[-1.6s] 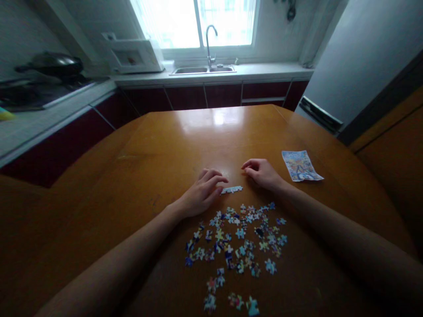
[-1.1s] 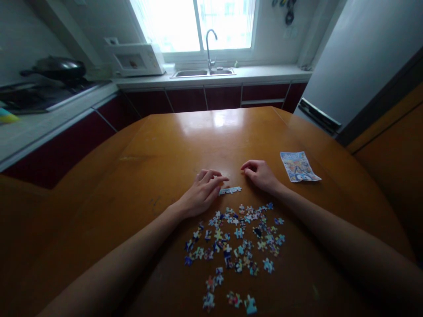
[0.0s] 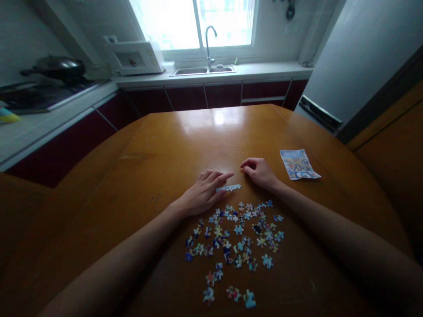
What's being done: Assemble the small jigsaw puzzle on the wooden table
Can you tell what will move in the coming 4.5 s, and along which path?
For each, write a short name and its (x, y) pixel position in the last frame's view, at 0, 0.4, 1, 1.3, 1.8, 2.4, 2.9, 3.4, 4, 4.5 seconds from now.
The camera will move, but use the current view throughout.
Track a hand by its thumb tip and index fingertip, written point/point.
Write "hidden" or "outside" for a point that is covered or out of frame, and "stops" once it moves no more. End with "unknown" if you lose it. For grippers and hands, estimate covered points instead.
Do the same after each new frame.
turquoise corner puzzle piece: (249, 299) (249, 299) (249, 299) (249, 299) (249, 299) (249, 299) (253, 230) (256, 181) (254, 183) (247, 184)
left hand: (225, 190)/(233, 174) (219, 183)/(225, 177) (219, 185)/(226, 184) stops
right hand: (244, 168)/(240, 169) (244, 169)/(240, 169) (244, 169)/(240, 169) (244, 169)/(240, 169) (245, 168)/(241, 169) (240, 235)/(240, 242) (245, 300)/(247, 301) (256, 181)/(255, 181) (257, 183)/(255, 182) (250, 184)/(249, 183)

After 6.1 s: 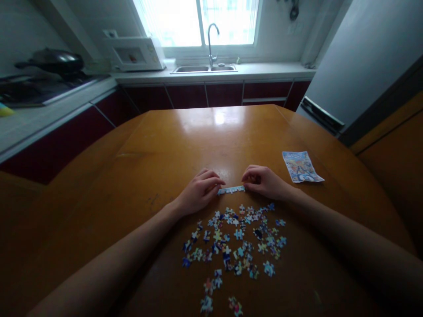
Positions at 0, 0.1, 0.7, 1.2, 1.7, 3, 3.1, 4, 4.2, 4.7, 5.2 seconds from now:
pale blue puzzle piece: (239, 253) (239, 253) (239, 253) (239, 253) (239, 253) (239, 253) (239, 253) (239, 253) (239, 253) (237, 224) (236, 197)
left hand: (220, 186)/(226, 187) (220, 187)/(226, 187) (219, 185)/(225, 186) (218, 184)/(221, 183) (216, 195)/(216, 193) (214, 181)/(218, 176) stops
right hand: (245, 186)/(244, 185) (245, 188)/(243, 188) (246, 182)/(245, 183) (249, 175)/(247, 176) (248, 189)/(249, 188) (246, 177)/(248, 182) (246, 176)/(249, 182) (248, 175)/(249, 181) (243, 189)/(240, 190) (238, 255)/(238, 256) (241, 201)/(236, 204)

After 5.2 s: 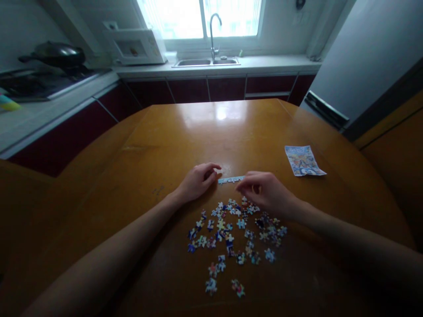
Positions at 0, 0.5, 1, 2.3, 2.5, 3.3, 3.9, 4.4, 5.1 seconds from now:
pale blue puzzle piece: (238, 188) (249, 171) (247, 182) stops
right hand: (243, 192)/(238, 195) (249, 173)/(246, 171) (249, 183)/(250, 181) (250, 181)/(249, 184) (250, 180)/(248, 183) (249, 181)/(246, 182) (249, 179)/(245, 179) (255, 171)/(249, 172) (251, 200)/(248, 206)

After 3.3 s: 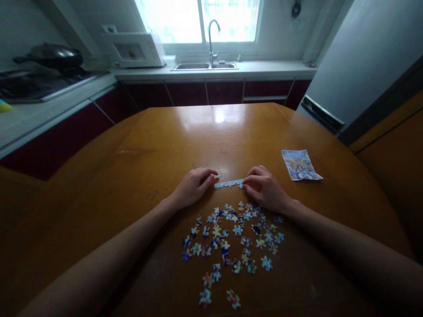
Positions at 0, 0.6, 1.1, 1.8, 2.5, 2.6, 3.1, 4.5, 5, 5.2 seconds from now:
blue patterned puzzle piece: (247, 216) (247, 216) (247, 216) (247, 216) (248, 214) (247, 207) (248, 185) (249, 209) hidden hidden
right hand: (246, 186)/(243, 187) (246, 184)/(242, 184) (252, 176)/(246, 176) (248, 206)/(244, 212) (249, 215)/(250, 220) (250, 208)/(250, 212) (250, 187)/(248, 184) (253, 207)/(250, 212) (265, 187)/(262, 187) (275, 194)/(270, 196)

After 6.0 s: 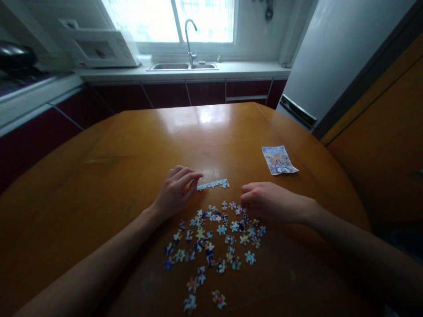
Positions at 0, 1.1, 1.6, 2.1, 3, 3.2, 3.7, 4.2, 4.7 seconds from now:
light blue knobbed puzzle piece: (250, 257) (250, 257) (241, 216) (234, 185) (219, 199) (218, 201) (218, 186) stops
left hand: (198, 180)/(203, 179) (198, 181)/(204, 180) (198, 181)/(204, 180) (202, 185)/(206, 183) (217, 204)/(217, 199) (219, 209)/(220, 197) (221, 192)/(216, 187) (222, 191)/(217, 186) (216, 191)/(219, 191)
right hand: (248, 211)/(250, 216) (242, 235)/(236, 238) (250, 260)/(249, 264) (233, 186)/(230, 184) (219, 202)/(219, 191) (219, 200)/(220, 189) (234, 171)/(232, 172) (230, 179)/(226, 181) (227, 186)/(218, 189)

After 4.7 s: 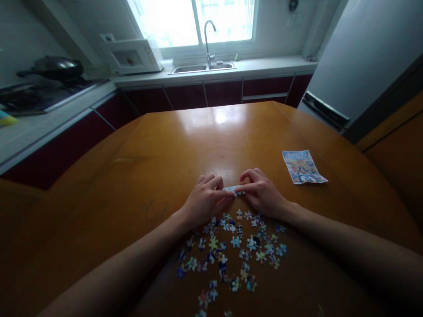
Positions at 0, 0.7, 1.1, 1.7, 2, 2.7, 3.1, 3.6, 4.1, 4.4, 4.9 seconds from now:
light blue knobbed puzzle piece: (237, 193) (236, 192) (236, 192) (236, 192) (235, 193) (235, 193) (235, 193) (235, 193) (228, 193) stops
blue and white puzzle piece: (245, 254) (245, 254) (245, 254) (245, 254) (245, 254) (245, 254) (245, 254) (240, 214) (232, 197) (232, 196) (237, 192)
left hand: (231, 197)/(235, 197) (231, 195)/(234, 194) (226, 197)/(235, 197) (223, 193)/(234, 193) (216, 186)/(227, 185) (212, 181)/(222, 180) (213, 180)/(221, 180) (214, 182)/(223, 181) (217, 194)/(223, 195) (217, 198)/(224, 196) (223, 196)/(227, 192)
right hand: (244, 192)/(234, 195) (245, 187)/(237, 189) (243, 192)/(236, 197) (244, 191)/(234, 193) (252, 178)/(241, 182) (248, 201)/(240, 206) (257, 249)/(251, 252) (243, 213)/(243, 218) (232, 196)/(234, 202) (233, 198)/(232, 203) (232, 196)/(231, 194)

